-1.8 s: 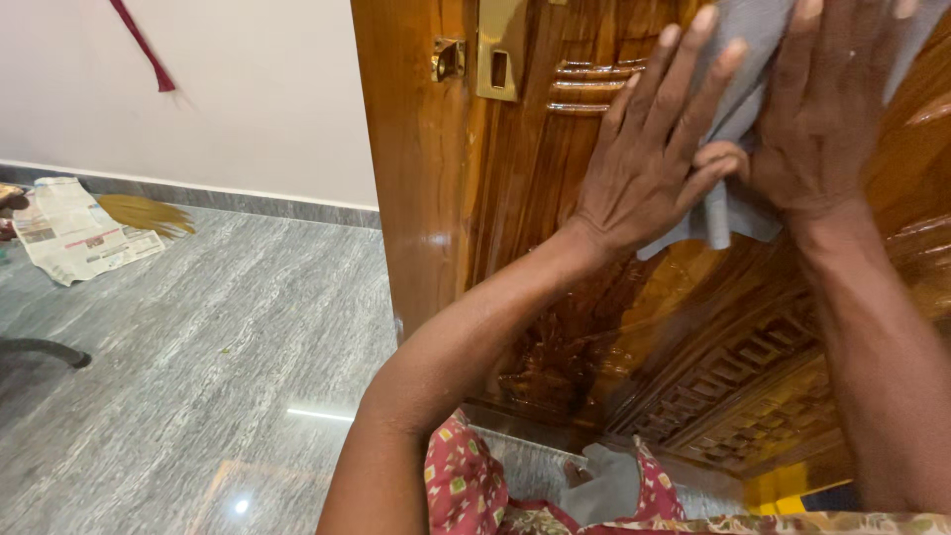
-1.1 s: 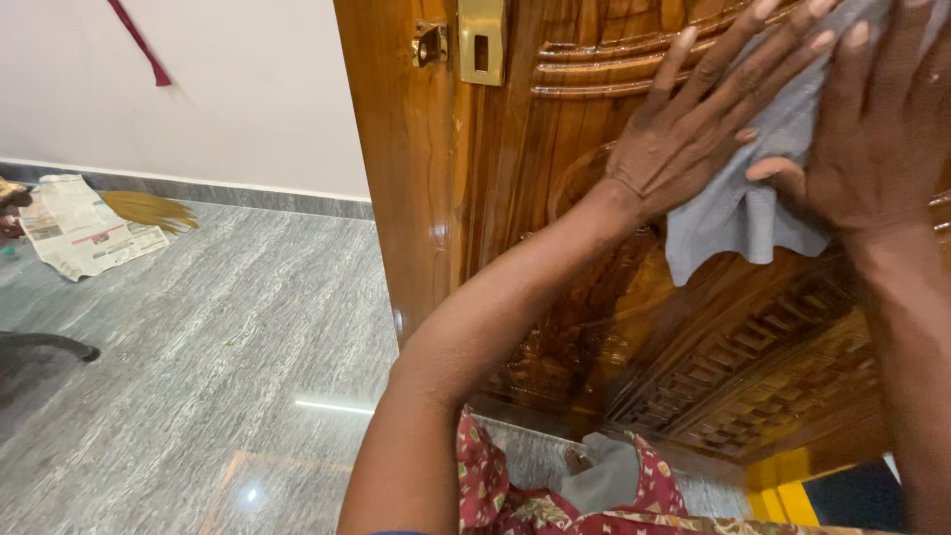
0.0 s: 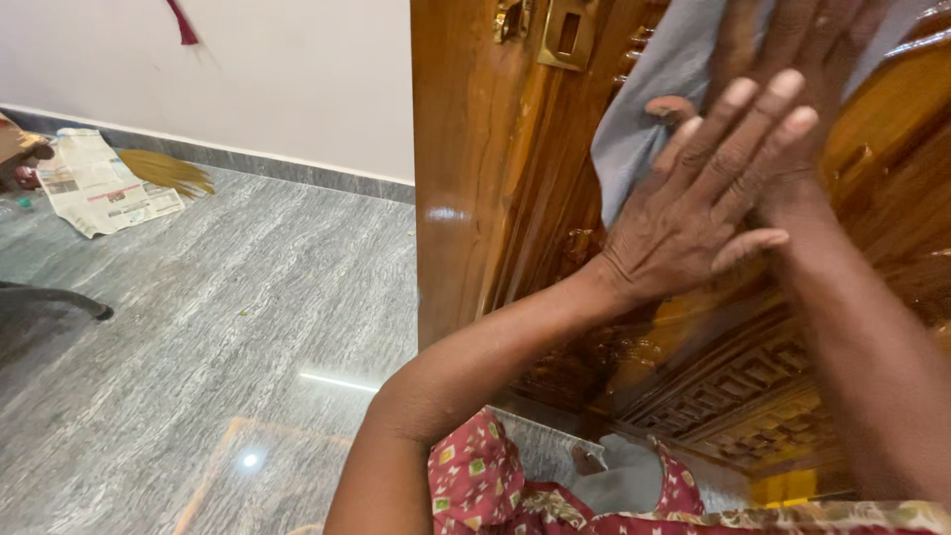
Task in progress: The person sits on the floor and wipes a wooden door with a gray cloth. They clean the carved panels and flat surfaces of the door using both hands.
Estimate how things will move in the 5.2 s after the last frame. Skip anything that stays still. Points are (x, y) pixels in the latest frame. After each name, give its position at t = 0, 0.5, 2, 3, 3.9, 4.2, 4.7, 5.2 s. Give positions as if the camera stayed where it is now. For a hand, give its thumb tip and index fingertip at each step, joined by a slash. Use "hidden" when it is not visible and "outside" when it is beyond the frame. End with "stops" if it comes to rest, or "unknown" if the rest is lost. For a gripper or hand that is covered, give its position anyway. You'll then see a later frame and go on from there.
gray cloth: (684, 74) (707, 95) (597, 159) (551, 137) (508, 264) (512, 266) (539, 271) (641, 283)
left hand: (789, 237)/(789, 131) (720, 179)/(696, 73) (585, 210)/(574, 126) (560, 143)/(501, 72) (518, 276)/(472, 239) (509, 281)/(478, 246) (550, 285)/(506, 250) (649, 314)/(640, 271)
right hand: (665, 83)/outside (678, 105)/outside (557, 189)/(599, 103) (518, 130)/(556, 21) (503, 276)/(513, 227) (504, 285)/(520, 242) (539, 298)/(565, 251) (634, 318)/(693, 280)

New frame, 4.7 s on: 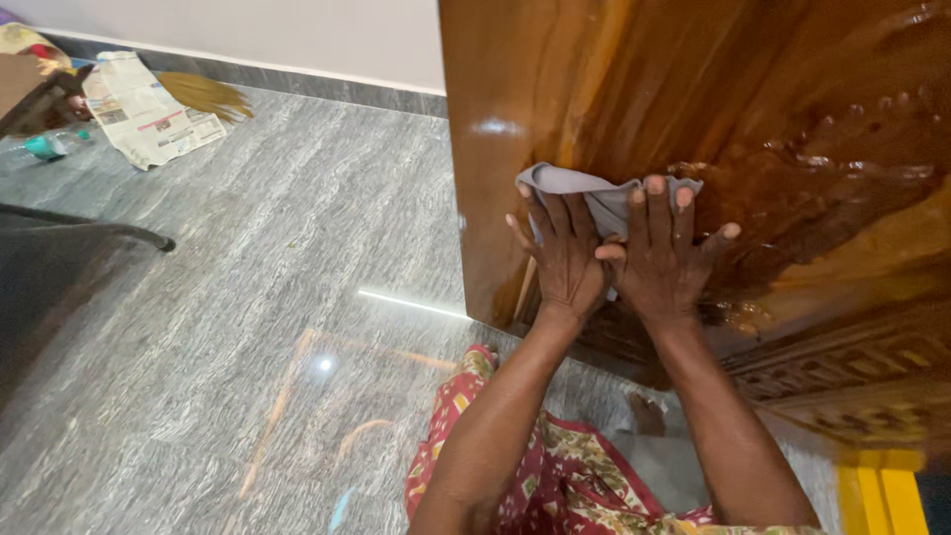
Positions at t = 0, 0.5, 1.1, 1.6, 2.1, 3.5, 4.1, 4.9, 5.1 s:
gray cloth: (606, 211) (752, 231) (879, 255) (851, 237) (733, 210) (542, 213) (718, 247) (872, 329) (839, 325)
left hand: (618, 229)/(563, 184) (755, 272)/(750, 213) (879, 312)/(912, 273) (815, 282)/(828, 217) (699, 240)/(692, 187) (529, 238)/(494, 199) (707, 272)/(695, 221) (845, 356)/(875, 316) (816, 370)/(857, 333)
right hand: (603, 247)/(644, 185) (736, 279)/(843, 233) (792, 393)/(931, 351) (788, 292)/(909, 236) (677, 258)/(760, 212) (517, 263)/(539, 215) (691, 289)/(733, 239) (829, 367)/(913, 316) (787, 348)/(851, 351)

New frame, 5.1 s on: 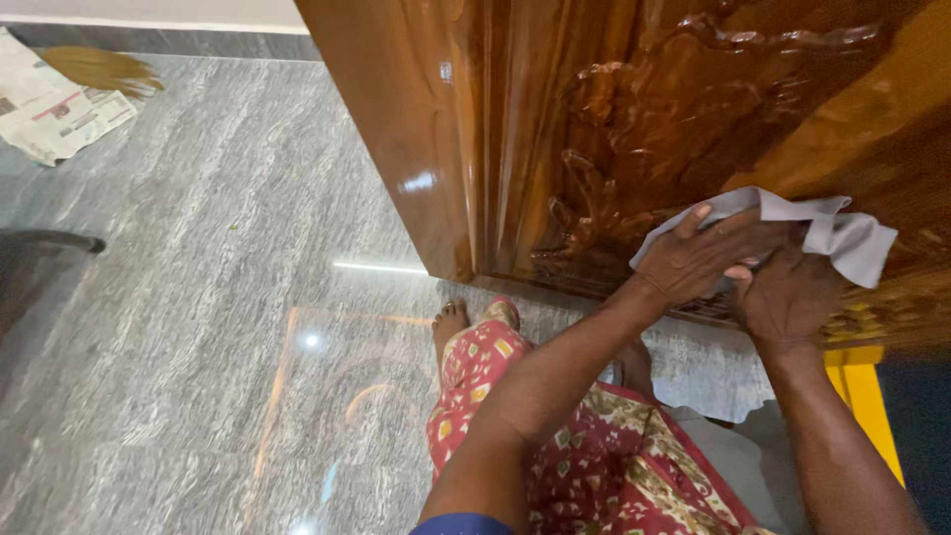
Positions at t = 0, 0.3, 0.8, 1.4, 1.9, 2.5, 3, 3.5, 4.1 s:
gray cloth: (773, 223) (708, 228) (672, 216) (581, 206) (551, 214) (528, 233) (523, 262) (545, 277) (618, 271)
left hand: (757, 270)/(787, 226) (688, 286)/(725, 238) (636, 247)/(663, 215) (572, 255)/(577, 199) (545, 245)/(546, 205) (527, 267)/(522, 229) (516, 300)/(518, 265) (535, 311)/(537, 281) (586, 307)/(602, 267)
right hand: (726, 253)/(788, 247) (661, 274)/(717, 223) (617, 265)/(663, 217) (547, 250)/(586, 194) (538, 266)/(555, 219) (532, 276)/(536, 236) (547, 306)/(540, 271) (569, 315)/(557, 276) (615, 308)/(619, 273)

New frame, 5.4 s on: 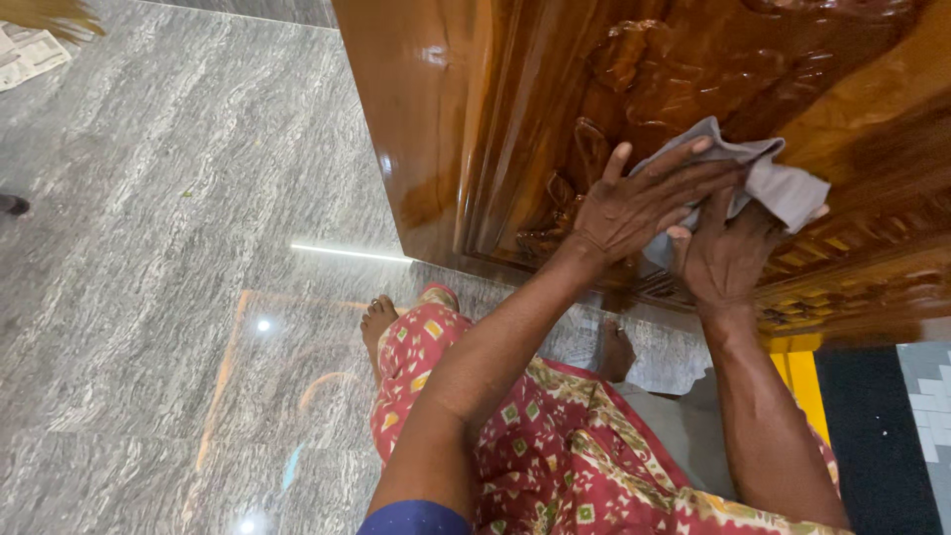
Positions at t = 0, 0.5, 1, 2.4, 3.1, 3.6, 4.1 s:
gray cloth: (731, 171) (711, 123) (621, 87) outside outside (462, 47) outside
left hand: (693, 214)/(727, 178) (655, 157)/(694, 132) (575, 115)/(589, 63) (496, 48)/outside (501, 82)/(442, 22) (519, 124)/(441, 88) (533, 119)/(454, 67)
right hand: (672, 223)/(734, 171) (639, 183)/(716, 124) (564, 153)/(618, 83) (510, 38)/outside (489, 24)/outside (447, 114)/(418, 36) outside

